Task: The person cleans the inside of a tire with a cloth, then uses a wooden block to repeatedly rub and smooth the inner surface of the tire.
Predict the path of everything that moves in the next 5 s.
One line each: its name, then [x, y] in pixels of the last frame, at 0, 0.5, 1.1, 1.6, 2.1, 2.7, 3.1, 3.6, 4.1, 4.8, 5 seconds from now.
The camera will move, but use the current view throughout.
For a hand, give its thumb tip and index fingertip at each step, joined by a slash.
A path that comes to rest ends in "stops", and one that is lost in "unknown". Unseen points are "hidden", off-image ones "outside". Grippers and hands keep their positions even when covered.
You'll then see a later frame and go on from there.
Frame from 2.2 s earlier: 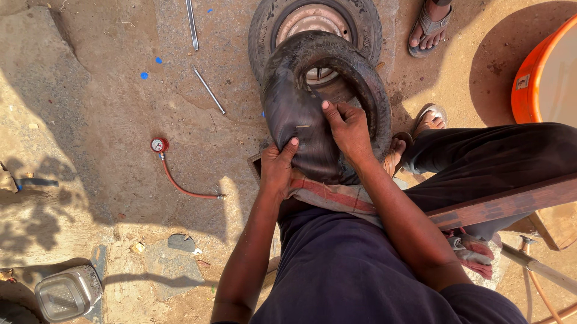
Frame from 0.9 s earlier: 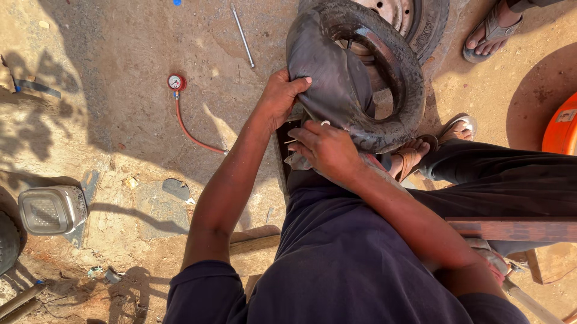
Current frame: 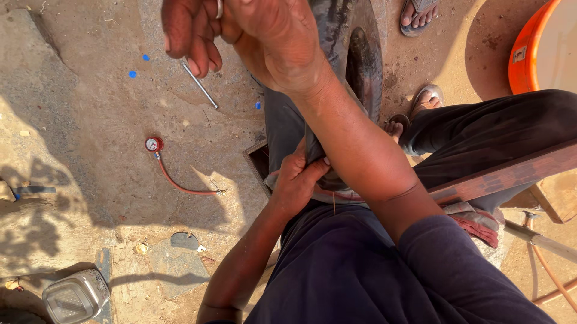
black rubber inner tube: [347, 81] [309, 99] [291, 110] [290, 106] [289, 111] [290, 112] [291, 112] [289, 110] [299, 110] stops
long wooden sanding block: [509, 175] [509, 175] [509, 175] [474, 186] [341, 139] [303, 138] [322, 122] [303, 135] [291, 143] [316, 108] [292, 127]
left hand: [328, 159]/[336, 140] [298, 151]/[303, 137] [281, 160]/[279, 145] [280, 158]/[279, 145] [287, 163]/[282, 145] [285, 156]/[288, 150] stops

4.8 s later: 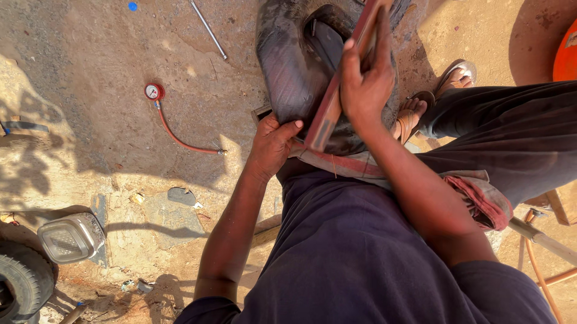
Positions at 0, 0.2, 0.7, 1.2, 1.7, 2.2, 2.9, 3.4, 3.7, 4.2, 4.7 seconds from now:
long wooden sanding block: [347, 67] [316, 87] [326, 64] [339, 51] [348, 59] [344, 75] [313, 69] [319, 53] [302, 109] [304, 90] [311, 73]
left hand: [299, 122]/[305, 115] [299, 122]/[306, 114] [301, 124]/[307, 113] [302, 120]/[306, 112] [301, 118]/[304, 109] [301, 118]/[302, 105] [299, 122]/[306, 105] [300, 118]/[306, 104] [298, 118]/[300, 100] [297, 123]/[304, 109] [297, 122]/[304, 109]
right hand: [342, 47]/[377, 11] [314, 82]/[339, 42] [324, 53]/[355, 16] [337, 37]/[371, 2] [340, 43]/[375, 12] [338, 65]/[371, 28] [307, 58]/[338, 15] [315, 33]/outside [311, 86]/[338, 45] [301, 83]/[327, 42] [308, 64]/[336, 24]

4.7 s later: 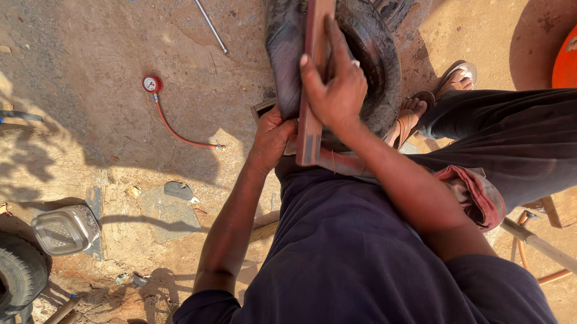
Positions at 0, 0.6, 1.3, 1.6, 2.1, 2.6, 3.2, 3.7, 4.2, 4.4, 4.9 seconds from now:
black rubber inner tube: [329, 65] [319, 67] [327, 65] [319, 66] [328, 65] [331, 63] [318, 73] [320, 69] [319, 69] [332, 68] [331, 66]
long wooden sanding block: [315, 72] [346, 52] [311, 86] [333, 87] [315, 108] [320, 89] [328, 51] [338, 46] [346, 47] [317, 106] [319, 84]
right hand: [311, 62]/[341, 23] [343, 31]/outside [307, 87]/[334, 51] [337, 62]/[368, 31] [319, 91]/[345, 53] [318, 81]/[345, 39] [327, 23]/outside [338, 23]/outside [347, 29]/outside [332, 63]/[359, 29] [316, 87]/[339, 47]

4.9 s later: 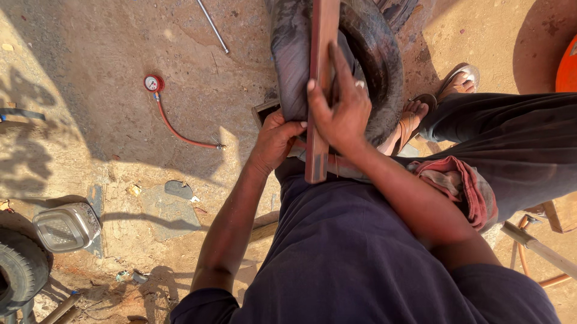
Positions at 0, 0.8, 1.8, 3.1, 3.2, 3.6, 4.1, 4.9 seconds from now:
black rubber inner tube: [334, 67] [335, 64] [328, 64] [332, 60] stops
long wooden sanding block: [321, 86] [324, 108] [331, 78] [329, 97] [349, 49] [336, 67] [345, 49] [332, 75]
left hand: [302, 123]/[310, 113] [302, 121]/[309, 112] [309, 120]/[316, 112] [313, 118]/[318, 104] [314, 117]/[319, 100] [314, 116]/[316, 109] [313, 114]/[319, 95] [313, 116]/[319, 95]
right hand: [318, 88]/[341, 49] [326, 96]/[350, 58] [329, 78]/[353, 43] [340, 63]/[368, 33] [347, 43]/[376, 16] [335, 69]/[362, 34] [343, 40]/[372, 9] [331, 73]/[358, 42]

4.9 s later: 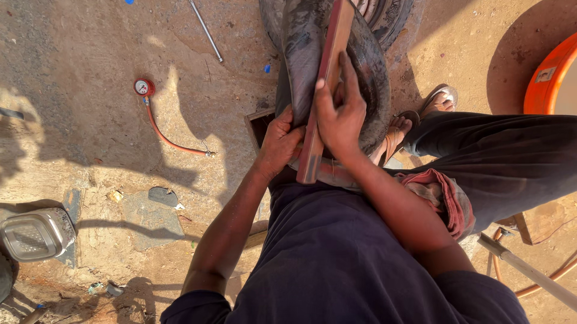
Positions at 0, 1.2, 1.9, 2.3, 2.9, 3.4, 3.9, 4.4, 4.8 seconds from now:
long wooden sanding block: [325, 90] [334, 101] [338, 64] [322, 79] [345, 66] [295, 119] stops
pink banknotes: hidden hidden hidden hidden hidden outside [461, 42] [569, 258] hidden
left hand: [305, 128]/[312, 108] [302, 128]/[310, 110] [303, 129]/[313, 114] [302, 129]/[312, 114] [303, 125]/[307, 114] [296, 110]/[263, 88] [281, 102]/[261, 76] [339, 98]/[341, 75] [344, 86]/[347, 68]
right hand: [324, 88]/[350, 61] [336, 83]/[361, 57] [336, 54]/[364, 29] [320, 73]/[346, 44] [336, 59]/[365, 33] outside [477, 49]/[482, 27] [552, 257]/[564, 262] [364, 258]/[372, 250]

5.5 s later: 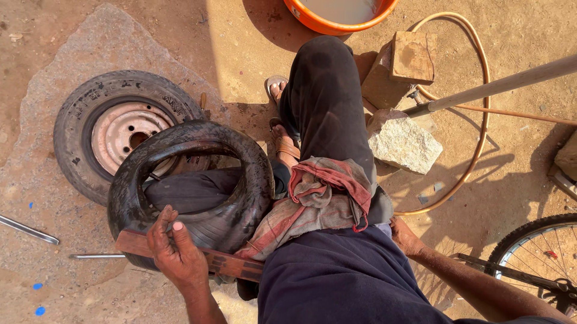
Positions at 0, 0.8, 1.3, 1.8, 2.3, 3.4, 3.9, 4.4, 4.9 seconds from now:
black rubber inner tube: [191, 193] [191, 193] [191, 193] [191, 193] [191, 193] [186, 202] [176, 196] [182, 187] [184, 188]
long wooden sanding block: [191, 257] [191, 257] [191, 257] [191, 257] [187, 256] [198, 186] [195, 211] [184, 182] [202, 223]
left hand: [176, 222]/[169, 209] [185, 221]/[179, 208] [164, 240]/[158, 230] [163, 269]/[148, 276] [187, 266]/[193, 254] [200, 249]/[188, 243] [193, 246]/[181, 233] [203, 234]/[193, 224] [205, 234]/[201, 230]
right hand: [372, 235]/[370, 225] [375, 233]/[385, 228] [385, 234]/[391, 233] [244, 206]/[239, 176] [195, 258]/[179, 217] [189, 187]/[180, 166] [182, 218]/[168, 176] [168, 193]/[161, 150] [188, 218]/[176, 181]

